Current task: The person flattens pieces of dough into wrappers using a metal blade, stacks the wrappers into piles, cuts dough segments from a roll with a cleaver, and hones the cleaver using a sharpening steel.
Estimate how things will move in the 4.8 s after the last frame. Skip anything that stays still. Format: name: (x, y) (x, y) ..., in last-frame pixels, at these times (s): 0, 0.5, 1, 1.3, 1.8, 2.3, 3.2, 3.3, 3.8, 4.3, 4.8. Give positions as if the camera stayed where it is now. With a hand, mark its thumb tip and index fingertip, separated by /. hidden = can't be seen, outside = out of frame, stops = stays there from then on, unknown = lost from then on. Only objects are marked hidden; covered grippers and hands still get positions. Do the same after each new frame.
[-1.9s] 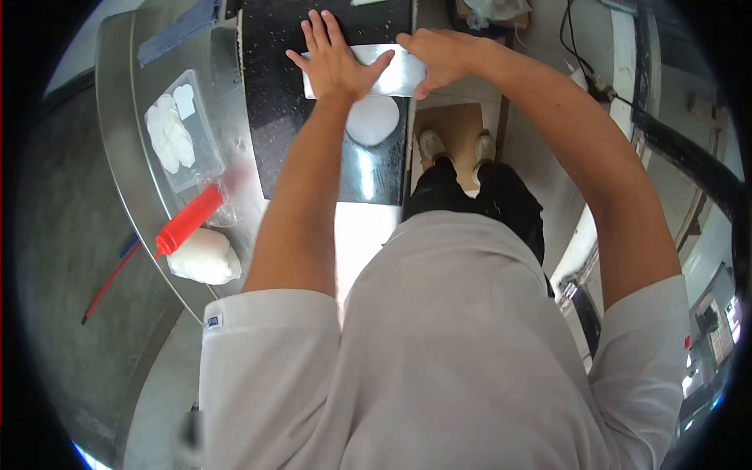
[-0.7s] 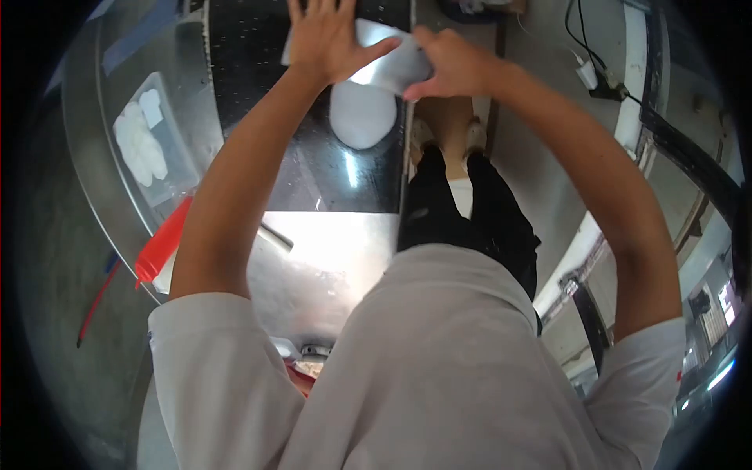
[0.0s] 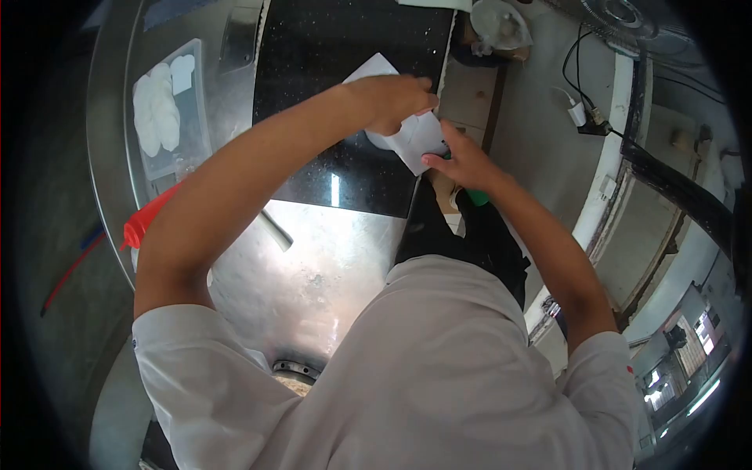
green-handled cleaver: (405, 123) (416, 109) (396, 163) (457, 147) (466, 57) outside (444, 57) (449, 49) (430, 67) (419, 37) (375, 124)
flat round dough wrapper: (383, 132) (387, 124) (387, 89) outside outside stops
left hand: (390, 118)/(422, 106) (388, 111)/(392, 100) (376, 96)/(377, 76) outside outside outside (471, 36)/(455, 27) (482, 33)/(468, 25) (468, 60)/(449, 53) (453, 32)/(433, 28) (413, 82)/(395, 84)
right hand: (425, 160)/(434, 136) (431, 140)/(442, 120) (434, 195)/(443, 170) (502, 175)/(511, 167) (521, 85)/(534, 80) (547, 20)/outside (485, 84)/(484, 56) (485, 81)/(483, 50) (477, 95)/(468, 69) (459, 74)/(446, 43) (439, 109)/(426, 85)

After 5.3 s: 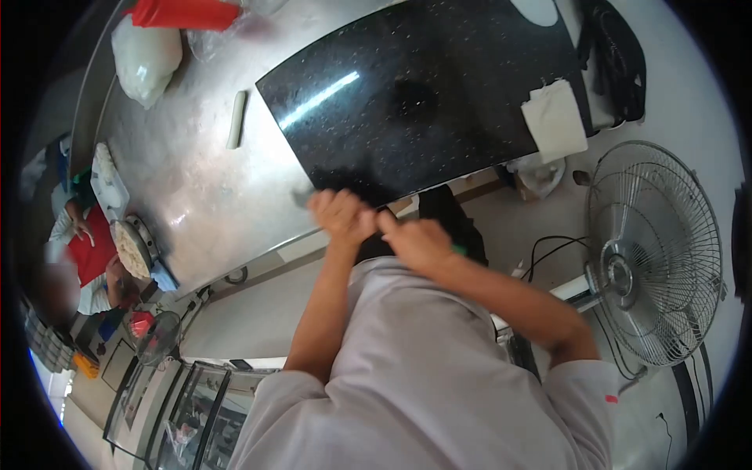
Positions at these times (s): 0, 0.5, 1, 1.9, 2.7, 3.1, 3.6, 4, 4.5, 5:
green-handled cleaver: (347, 211) (485, 161) (288, 222) (208, 266) (254, 279) (260, 284) (274, 306) (279, 311) (255, 324) (309, 342)
black-handled cleaver: outside outside outside outside outside outside outside (280, 106) (297, 319) (281, 308)
left hand: (370, 201)/(361, 206) (514, 184)/(509, 173) (291, 266)/(269, 263) (245, 283)/(259, 293) (294, 284)/(312, 290) (301, 288)/(318, 293) (316, 300)/(334, 306) (323, 313)/(338, 320) (308, 341)/(323, 336) (350, 354)/(361, 355)
right hand: (391, 233)/(397, 222) (496, 208)/(511, 180) (332, 233)/(336, 222) (362, 44)/(365, 62) outside outside outside (328, 141)/(336, 117) (295, 346)/(296, 319) (286, 335)/(294, 309)

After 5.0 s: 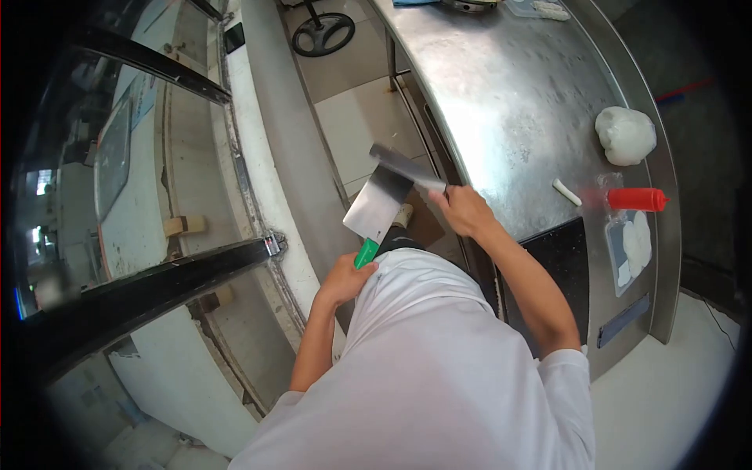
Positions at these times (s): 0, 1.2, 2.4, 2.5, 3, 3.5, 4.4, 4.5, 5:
green-handled cleaver: (378, 206) (375, 178) (383, 157) (385, 152) (494, 155) (635, 326) (649, 321) (646, 318) (616, 321)
black-handled cleaver: (410, 169) (402, 187) (423, 166) (405, 195) (555, 185) (608, 347) (611, 353) (612, 351) (619, 351)
left hand: (376, 264)/(368, 274) (341, 272)/(345, 262) (337, 234)/(345, 229) (337, 232)/(346, 227) (409, 233)/(418, 223) (604, 321)/(603, 320) (622, 331)/(621, 328) (615, 333)/(615, 327) (578, 337)/(581, 324)
right hand: (427, 199)/(444, 210) (428, 225)/(439, 229) (441, 210)/(453, 220) (440, 221)/(454, 226) (547, 230)/(529, 248) (589, 366)/(573, 364) (598, 360)/(597, 366) (597, 359)/(599, 365) (600, 327)/(599, 321)

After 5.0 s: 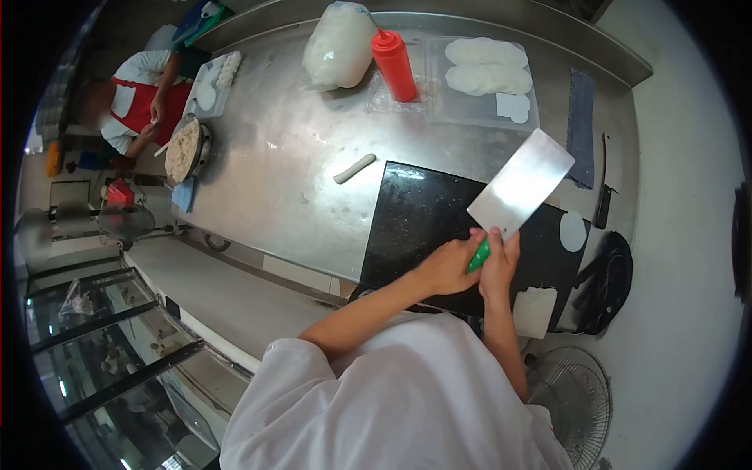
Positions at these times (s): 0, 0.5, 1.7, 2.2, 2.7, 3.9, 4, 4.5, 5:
green-handled cleaver: (518, 188) (484, 275) (438, 246) (474, 371) (525, 392) (483, 360) (460, 348) (432, 294) (432, 296)
thin dough roll: (355, 168) (372, 163) (439, 203) stops
small piece of dough: hidden hidden (417, 192) (432, 281) (431, 286) hidden hidden hidden hidden
left hand: (479, 270)/(474, 250) (370, 175)/(366, 163) (415, 200)/(412, 195) (429, 281)/(442, 282) (455, 310)/(468, 293) (482, 312)/(495, 287) (466, 311)/(482, 292) (447, 306)/(483, 285) (442, 310)/(486, 294)
right hand: (497, 227)/(495, 219) (461, 304)/(459, 300) (416, 280)/(421, 282) (445, 380)/(441, 376) (496, 397)/(491, 385) (470, 366)/(453, 367) (442, 357)/(436, 359) (412, 320)/(440, 321) (402, 312)/(430, 319)

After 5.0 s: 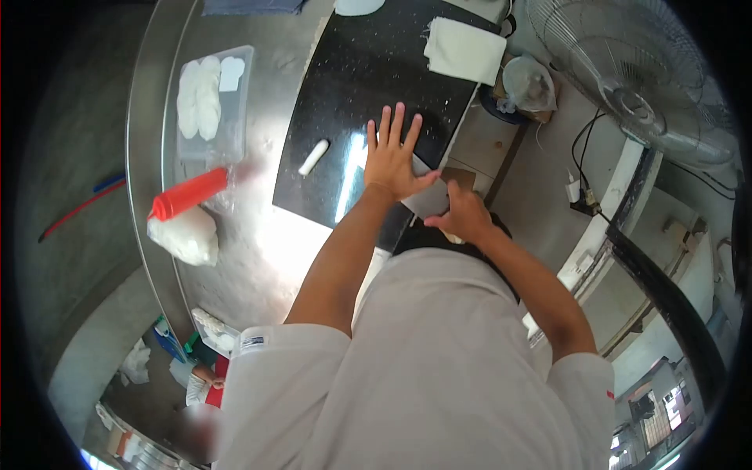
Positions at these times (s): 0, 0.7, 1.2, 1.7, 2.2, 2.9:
green-handled cleaver: (414, 182) (418, 151) (429, 157) (432, 140) (433, 132) (436, 147)
left hand: (436, 172)/(418, 114) (447, 162)/(454, 99) (457, 168)/(460, 108) (460, 136)/(445, 78) (461, 130)/(441, 71) (460, 141)/(447, 79)
right hand: (428, 221)/(448, 188) (427, 203)/(455, 170) (443, 209)/(466, 172) (462, 181)/(473, 141) (464, 174)/(473, 131) (459, 186)/(467, 149)

